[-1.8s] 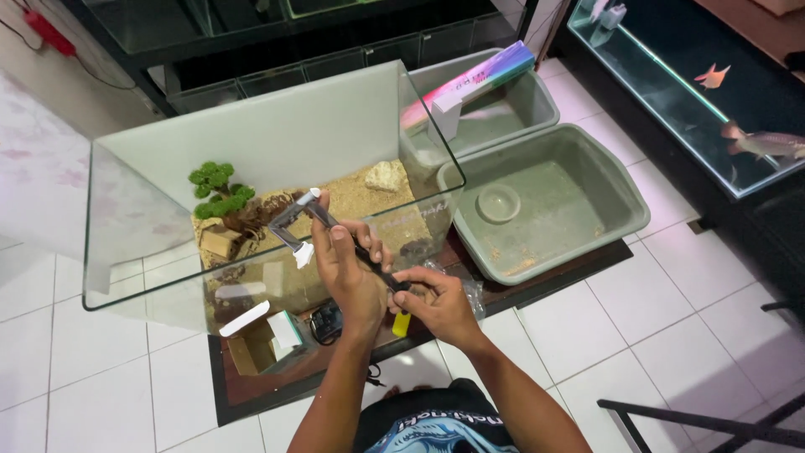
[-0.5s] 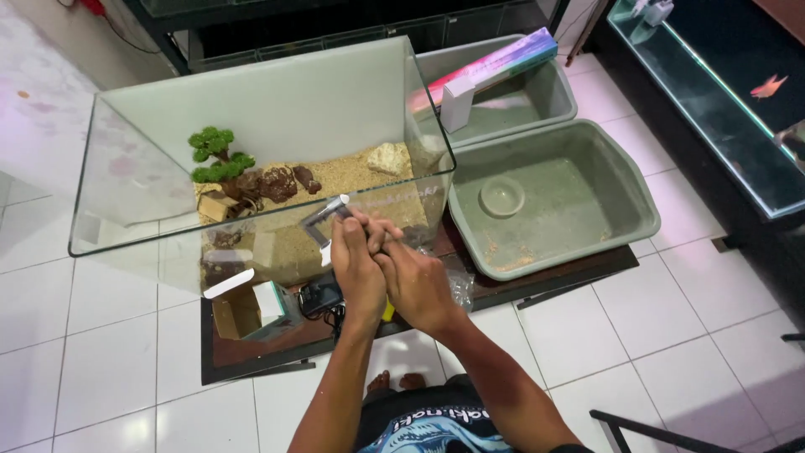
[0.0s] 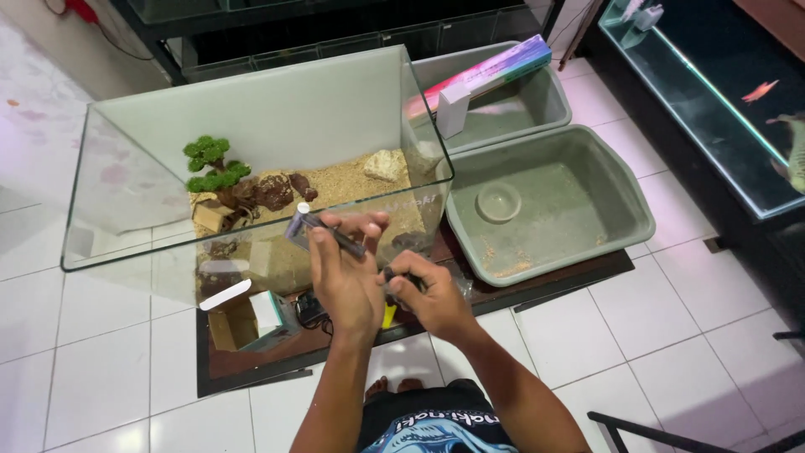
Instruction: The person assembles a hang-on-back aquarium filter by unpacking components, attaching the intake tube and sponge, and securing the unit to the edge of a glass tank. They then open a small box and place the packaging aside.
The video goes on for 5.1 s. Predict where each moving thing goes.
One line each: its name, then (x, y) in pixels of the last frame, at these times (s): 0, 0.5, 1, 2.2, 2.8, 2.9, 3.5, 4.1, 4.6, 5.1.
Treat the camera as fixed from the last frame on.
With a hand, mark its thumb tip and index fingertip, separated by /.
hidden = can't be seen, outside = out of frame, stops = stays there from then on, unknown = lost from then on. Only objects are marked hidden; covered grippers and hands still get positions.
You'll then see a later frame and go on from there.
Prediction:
grey U-shaped intake tube with white fittings: (314, 226) (331, 226) (312, 234) (301, 299) (362, 269) (363, 264) (348, 256) (339, 264) (346, 274) (342, 264)
clear plastic parts bag: (458, 284) (458, 284) hidden (408, 285) (406, 287) (408, 284) (400, 282) (388, 290) (371, 302) (378, 295)
short black extension tube: (407, 279) (415, 272) (427, 258) (429, 275) (429, 272) (428, 272) (428, 268) (422, 283) (416, 297) (432, 282)
left hand: (313, 233)/(337, 220) (327, 232)/(348, 222) (312, 239)/(333, 227) (329, 294)/(330, 302) (405, 288)/(381, 275) (404, 289)/(381, 274) (395, 288)/(366, 274) (386, 291)/(360, 280) (390, 324)/(376, 276) (379, 295)/(359, 287)
right hand: (384, 276)/(383, 282) (385, 282)/(393, 275) (437, 249)/(422, 240) (421, 281)/(428, 260) (415, 277)/(408, 283) (423, 268)/(419, 281) (416, 269)/(404, 262) (413, 279)/(401, 270) (392, 304)/(389, 289) (414, 278)/(412, 272)

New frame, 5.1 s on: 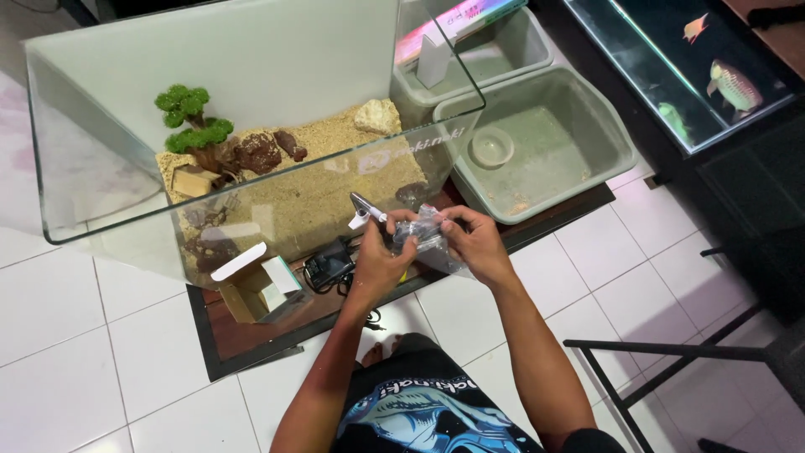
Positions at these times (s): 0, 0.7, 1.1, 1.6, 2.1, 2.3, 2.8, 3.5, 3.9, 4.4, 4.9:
grey U-shaped intake tube with white fittings: (374, 213) (359, 216) (342, 212) (374, 198) (363, 206) (355, 200) (365, 188) (378, 165) (382, 159) (371, 163) (378, 160)
clear plastic parts bag: (429, 235) (475, 179) (437, 162) (508, 111) (434, 216) (464, 212) stops
short black extension tube: (460, 224) (440, 216) (431, 213) (435, 214) (438, 215) (440, 213) (446, 206) (430, 210) stops
left hand: (417, 241)/(396, 235) (412, 231)/(384, 230) (398, 214)/(370, 218) (415, 209)/(400, 204) (383, 207)/(389, 199) (368, 205)/(374, 186) (380, 195)/(372, 171) (391, 177)/(391, 156) (400, 171)/(395, 149) (387, 172)/(386, 154) (400, 167)/(402, 156)
right hand: (442, 222)/(438, 218) (449, 194)/(444, 195) (414, 228)/(420, 220) (422, 208)/(421, 181) (430, 242)/(431, 227) (442, 219)/(430, 206) (457, 208)/(463, 204) (434, 224)/(431, 189) (438, 230)/(431, 200) (435, 220)/(424, 199) (426, 211)/(422, 196)

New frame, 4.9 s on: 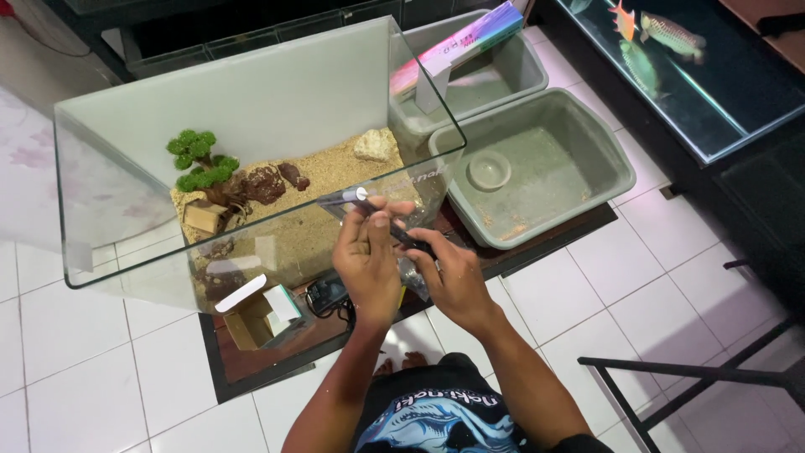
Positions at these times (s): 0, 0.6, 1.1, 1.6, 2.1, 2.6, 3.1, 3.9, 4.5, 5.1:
grey U-shaped intake tube with white fittings: (362, 203) (366, 191) (373, 188) (374, 203) (345, 187) (377, 226) (366, 221) (353, 191) (357, 230) (333, 233)
short black extension tube: (419, 245) (423, 234) (428, 243) (421, 250) (404, 229) (413, 261) (408, 250) hidden hidden hidden
dark cylindrical skimmer attachment: hidden hidden hidden hidden hidden hidden (434, 237) (434, 235) (398, 245) (396, 241)
left hand: (379, 212)/(384, 199) (386, 200)/(405, 202) (371, 192)/(398, 176) (366, 204)/(395, 212) (348, 191)/(367, 189) (387, 235)/(395, 217) (376, 229)/(383, 211) (396, 229)/(402, 207) (391, 253)/(388, 244) (392, 259)/(382, 245)
right hand: (411, 248)/(407, 232) (414, 236)/(416, 223) (413, 243)/(418, 229) (417, 259)/(427, 239) (432, 233)/(421, 215) (440, 239)/(439, 229) (438, 244)/(436, 231) (434, 245)/(428, 222) (405, 252)/(402, 231) (400, 245)/(398, 228)

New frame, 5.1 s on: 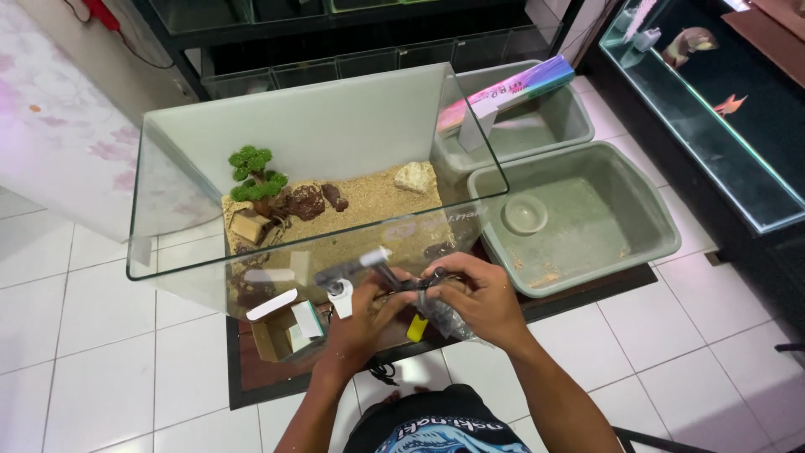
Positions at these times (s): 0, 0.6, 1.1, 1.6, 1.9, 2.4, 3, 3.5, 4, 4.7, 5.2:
grey U-shaped intake tube with white fittings: (365, 264) (386, 297) (394, 259) (325, 202) (328, 202) (371, 274) (439, 319) (424, 304) (437, 304) (416, 287) (412, 290)
clear plastic parts bag: (447, 317) (447, 317) (447, 317) (447, 317) (447, 317) (447, 317) (458, 295) (464, 301) (465, 312) (454, 307) (446, 326)
short black extension tube: hidden hidden hidden (391, 297) (414, 297) (471, 304) (468, 299) (467, 295) hidden hidden (496, 282)
dark cylindrical skimmer attachment: (425, 282) (430, 296) (431, 278) (391, 236) (390, 238) (409, 289) hidden hidden hidden hidden hidden
left hand: (419, 298)/(410, 282) (402, 311)/(424, 301) (421, 297)/(427, 282) (389, 253)/(397, 240) (386, 253)/(393, 244) (412, 298)/(401, 294) (453, 312)/(411, 290) (445, 312)/(429, 300) (438, 315)/(432, 302) (439, 305)/(420, 296) (436, 300)/(418, 290)
right hand: (429, 286)/(429, 269) (431, 302)/(428, 288) (431, 288)/(431, 273) (396, 319)/(406, 299) (419, 313)/(410, 275) (459, 306)/(459, 301) (461, 294)/(460, 296) (455, 303)/(450, 300) (454, 298)/(451, 296) (461, 293)/(457, 291) (484, 277)/(475, 273)

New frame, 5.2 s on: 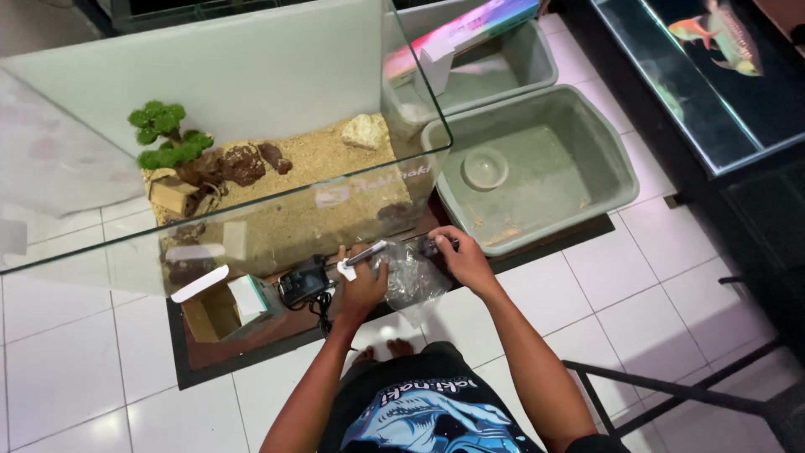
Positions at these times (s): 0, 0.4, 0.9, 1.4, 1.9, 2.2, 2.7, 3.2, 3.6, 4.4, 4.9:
grey U-shaped intake tube with white fittings: (366, 254) (349, 227) (327, 237) (319, 243) (278, 250) (268, 257) (251, 285) (297, 312) (300, 275) (328, 254) (305, 259)
dark filter housing with power cord: (303, 283) (303, 283) (303, 283) (303, 283) (303, 283) (303, 283) (303, 283) (303, 283) (303, 283) (319, 275) (308, 279)
short black extension tube: (452, 242) (441, 253) (417, 261) (382, 275) (371, 282) (361, 293) (375, 308) hidden hidden hidden hidden
dark cylindrical skimmer attachment: hidden hidden (349, 270) (336, 282) (318, 296) (319, 301) hidden hidden hidden hidden hidden
round dark slotted skimmer cap: (428, 247) (406, 244) (374, 241) (353, 245) (333, 269) (321, 273) (309, 301) hidden hidden hidden hidden
left hand: (391, 263)/(372, 254) (387, 263)/(382, 245) (362, 291)/(359, 271) (348, 291)/(346, 281) (336, 309)/(316, 252) (296, 304)/(300, 258) (282, 328)/(283, 287) (313, 332)/(316, 310) (323, 299)/(332, 286) (327, 298)/(306, 258) (312, 302)/(277, 262)
right hand: (439, 237)/(430, 234) (411, 253)/(411, 227) (378, 254)/(386, 225) (354, 257)/(354, 228) (335, 287)/(338, 244) (320, 301)/(322, 250) (335, 319)/(333, 278) (302, 365)/(296, 309) (294, 296)/(290, 273) (325, 264)/(326, 245) (304, 264)/(301, 246)

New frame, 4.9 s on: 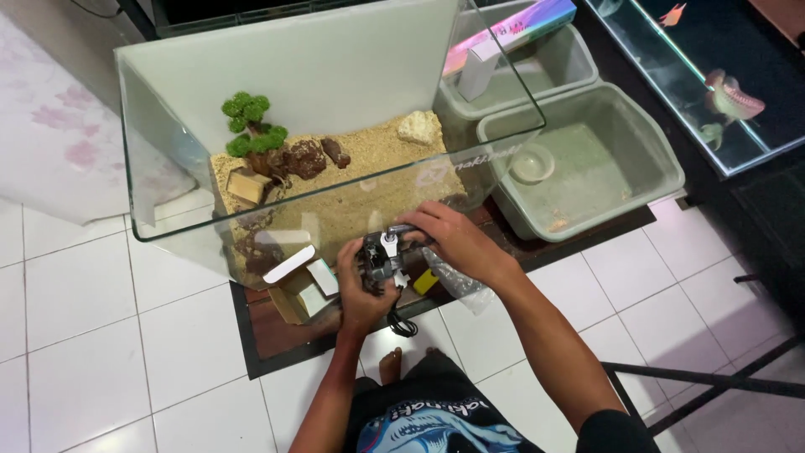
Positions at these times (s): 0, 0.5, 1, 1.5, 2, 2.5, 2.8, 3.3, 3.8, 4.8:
grey U-shaped intake tube with white fittings: (402, 232) (385, 239) (384, 248) (384, 251) (386, 254) (387, 252) (402, 253) (403, 251) (405, 245) (414, 238)
dark filter housing with power cord: (380, 262) (379, 266) (383, 270) (381, 273) (380, 273) (381, 273) (385, 272) (400, 269) (403, 262) (403, 252)
left hand: (392, 281)/(360, 242) (397, 285)/(356, 246) (394, 294)/(360, 253) (389, 298)/(369, 253) (385, 304)/(372, 255) (396, 297)/(377, 254) (406, 291)/(383, 252) (423, 272)/(402, 253) (431, 265)/(410, 248) (410, 267)/(394, 227)
right hand: (403, 236)/(397, 220) (396, 245)/(382, 226) (402, 258)/(385, 247) (403, 260)/(394, 255) (406, 265)/(390, 243) (416, 263)/(396, 263) (412, 266)/(394, 264) (419, 278)/(409, 273) (418, 275)/(415, 263) (429, 244)/(412, 233)

